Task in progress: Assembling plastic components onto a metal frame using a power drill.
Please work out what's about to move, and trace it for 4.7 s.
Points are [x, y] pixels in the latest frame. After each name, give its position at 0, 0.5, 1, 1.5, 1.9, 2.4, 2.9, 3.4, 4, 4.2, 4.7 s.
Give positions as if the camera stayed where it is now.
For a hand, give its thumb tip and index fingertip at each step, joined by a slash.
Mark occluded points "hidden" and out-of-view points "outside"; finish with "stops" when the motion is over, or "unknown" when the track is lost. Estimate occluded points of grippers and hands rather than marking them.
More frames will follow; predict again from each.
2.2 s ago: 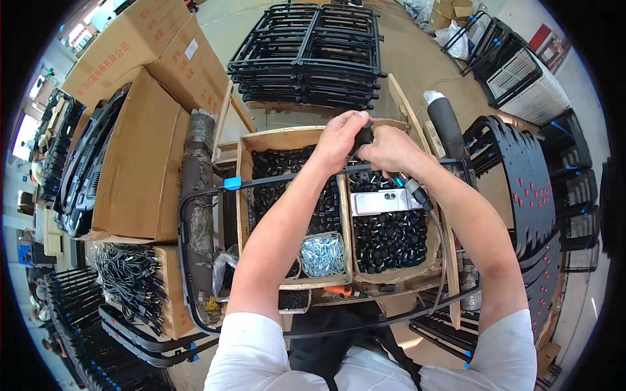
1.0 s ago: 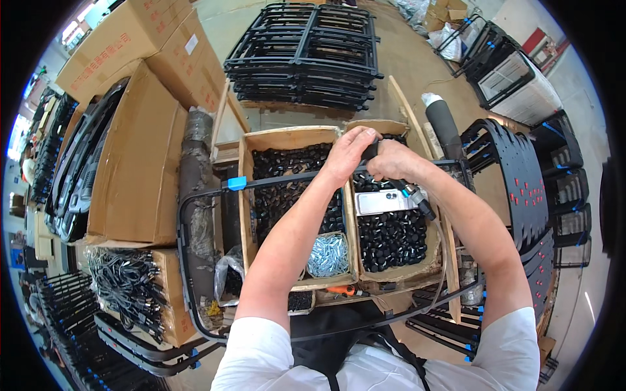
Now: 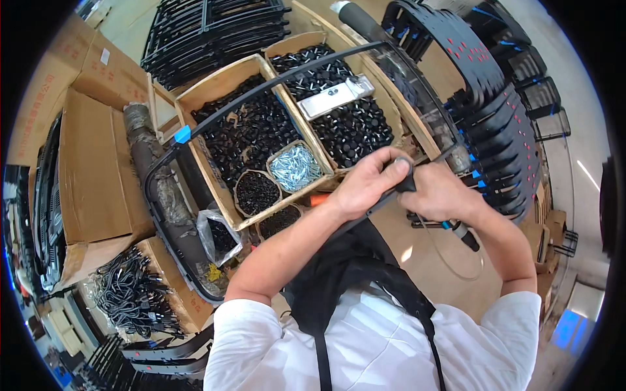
black pneumatic drill: [406, 179] [404, 212] [399, 214] [401, 213] [408, 210] [270, 214] [221, 189] [218, 190] [222, 184] [219, 181] [222, 179]
left hand: [403, 163]/[410, 163] [406, 203]/[411, 199] [402, 205]/[407, 199] [405, 201]/[410, 198] [408, 195]/[411, 193] [254, 189]/[264, 193] [206, 171]/[212, 184] [205, 171]/[208, 183] [206, 166]/[207, 178] [202, 165]/[204, 178] [208, 162]/[207, 178]
right hand: [404, 196]/[419, 194] [406, 228]/[416, 225] [402, 225]/[411, 226] [400, 228]/[401, 218] [405, 227]/[403, 208] [288, 225]/[273, 196] [234, 198]/[220, 175] [229, 198]/[217, 174] [228, 197]/[218, 162] [226, 195]/[217, 162] [229, 194]/[214, 175]

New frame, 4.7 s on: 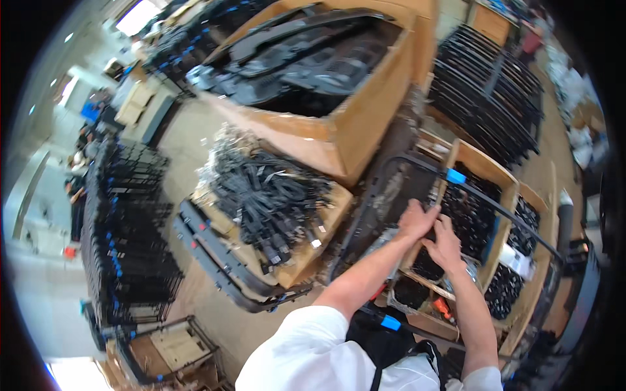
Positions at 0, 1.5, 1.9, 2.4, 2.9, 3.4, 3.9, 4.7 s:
black pneumatic drill: [430, 227] [434, 233] [435, 229] [434, 233] [433, 239] [394, 342] [365, 352] [369, 347]
left hand: [437, 207]/[417, 208] [442, 216]/[423, 212] [443, 213]/[426, 206] [444, 215]/[426, 209] [444, 222]/[426, 215] [403, 331]/[397, 324] [372, 339]/[366, 339] [377, 334]/[368, 333]
right hand: [425, 242]/[432, 220] [432, 249]/[446, 224] [434, 245]/[447, 219] [432, 247]/[440, 227] [432, 256]/[439, 235] [392, 358]/[404, 340] [364, 365]/[376, 349] [367, 361]/[384, 342]

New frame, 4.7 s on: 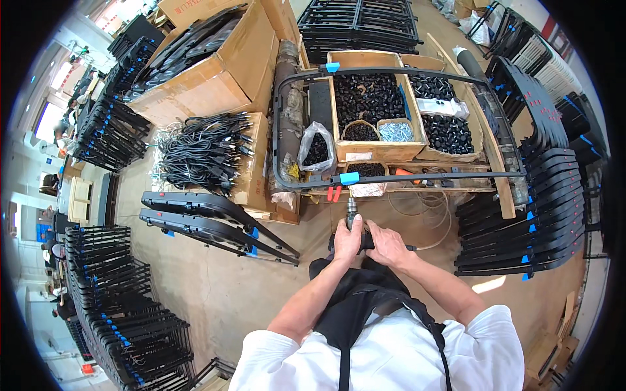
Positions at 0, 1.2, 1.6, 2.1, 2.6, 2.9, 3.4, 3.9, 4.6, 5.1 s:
black pneumatic drill: [362, 236] [360, 238] [348, 238] [347, 235] [345, 232] [346, 235] [347, 231] [346, 229] [344, 238] [380, 245]
left hand: [358, 216]/[353, 226] [357, 219]/[354, 229] [345, 219]/[343, 229] [344, 216]/[340, 225] [342, 212]/[339, 221] [344, 215]/[341, 225] [345, 212]/[340, 222] [344, 210]/[338, 218] [342, 219]/[339, 227] [370, 236]/[363, 240]
right hand: [370, 252]/[371, 221] [367, 254]/[366, 234] [358, 254]/[357, 226] [356, 252]/[358, 221] [355, 248]/[354, 227] [354, 252]/[354, 227] [355, 249]/[358, 215] [355, 245]/[351, 221] [354, 251]/[350, 233] [382, 270]/[382, 246]

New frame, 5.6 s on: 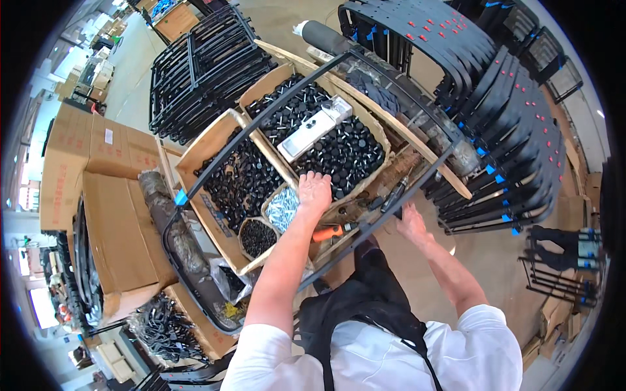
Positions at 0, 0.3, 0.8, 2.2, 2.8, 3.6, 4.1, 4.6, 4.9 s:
black pneumatic drill: [394, 203] [393, 192] stops
black threaded plastic foot: hidden hidden [334, 171] [339, 53] [344, 54] [343, 52] [343, 56] [349, 56] hidden
black threaded plastic foot: hidden hidden [360, 149] [460, 159] [459, 152] [459, 153] [465, 162] [457, 163] [456, 161]
left hand: [328, 190]/[325, 186] [332, 197]/[323, 189] [343, 179]/[336, 174] [336, 54]/[341, 50] [340, 54]/[345, 49] [344, 52]/[344, 48] [347, 54]/[346, 51] [358, 56]/[340, 43] [303, 47]/[290, 45]
right hand: [394, 221]/[400, 202] [400, 205]/[402, 187] [361, 159]/[363, 158] [461, 167]/[460, 155] [456, 152]/[459, 146] [461, 165]/[472, 165] [471, 171]/[474, 171] [455, 158]/[467, 157] [454, 155]/[466, 160]

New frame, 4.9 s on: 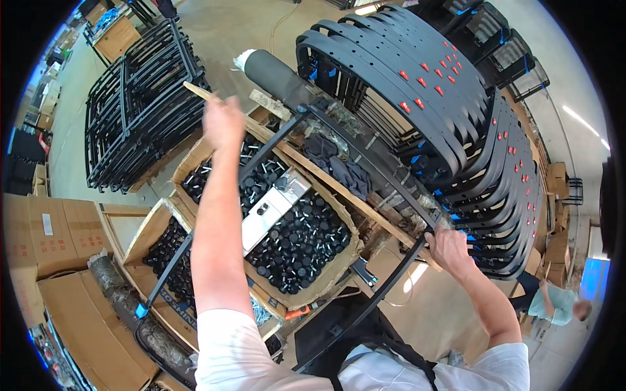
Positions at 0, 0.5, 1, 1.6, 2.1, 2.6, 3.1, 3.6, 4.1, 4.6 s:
black threaded plastic foot: hidden hidden hidden hidden hidden hidden [247, 173] [267, 206] [242, 260] [269, 343]
black threaded plastic foot: hidden hidden hidden hidden hidden hidden hidden hidden [219, 228] [189, 222]
left hand: [245, 99]/[228, 94] [299, 103]/[279, 95] [304, 114]/[313, 97] [220, 194]/[224, 181] [264, 194]/[259, 188] [263, 186]/[256, 171] [255, 185]/[250, 173] [270, 209]/[261, 210] [250, 263]/[243, 254] [271, 347]/[267, 332]
right hand: [429, 235]/[441, 237] [429, 236]/[441, 237] [429, 234]/[442, 235] [309, 112]/[303, 101] [306, 105]/[321, 103] [306, 111]/[324, 104] [300, 108]/[319, 102] [280, 151]/[283, 135] [227, 231]/[222, 223] [196, 226]/[188, 218]

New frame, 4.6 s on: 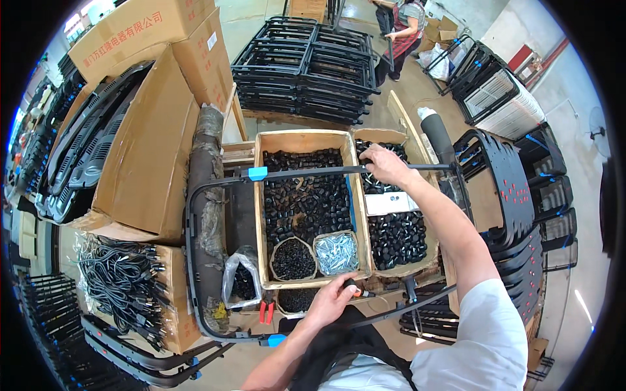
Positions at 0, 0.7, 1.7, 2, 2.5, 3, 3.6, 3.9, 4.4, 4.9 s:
black threaded plastic foot: [350, 285] [348, 308] [387, 320] hidden hidden hidden [393, 317] stops
black threaded plastic foot: [365, 161] [361, 148] [358, 151] [363, 151] [363, 153] [353, 150] [358, 152] [359, 157] [361, 157] [356, 154]
left hand: [354, 288]/[353, 276] [351, 314]/[349, 299] [386, 326]/[397, 315] [387, 322]/[396, 312] [399, 320]/[398, 311] [396, 321]/[398, 314] [396, 323]/[394, 303] [394, 328]/[394, 310] stops
right hand: [369, 167]/[364, 159] [360, 158]/[371, 155] [359, 157]/[362, 150] [362, 159]/[374, 164] [363, 156]/[370, 152] [354, 153]/[362, 146] [354, 157]/[368, 148] [355, 157]/[367, 151] [369, 165]/[372, 153] [356, 156]/[364, 145]

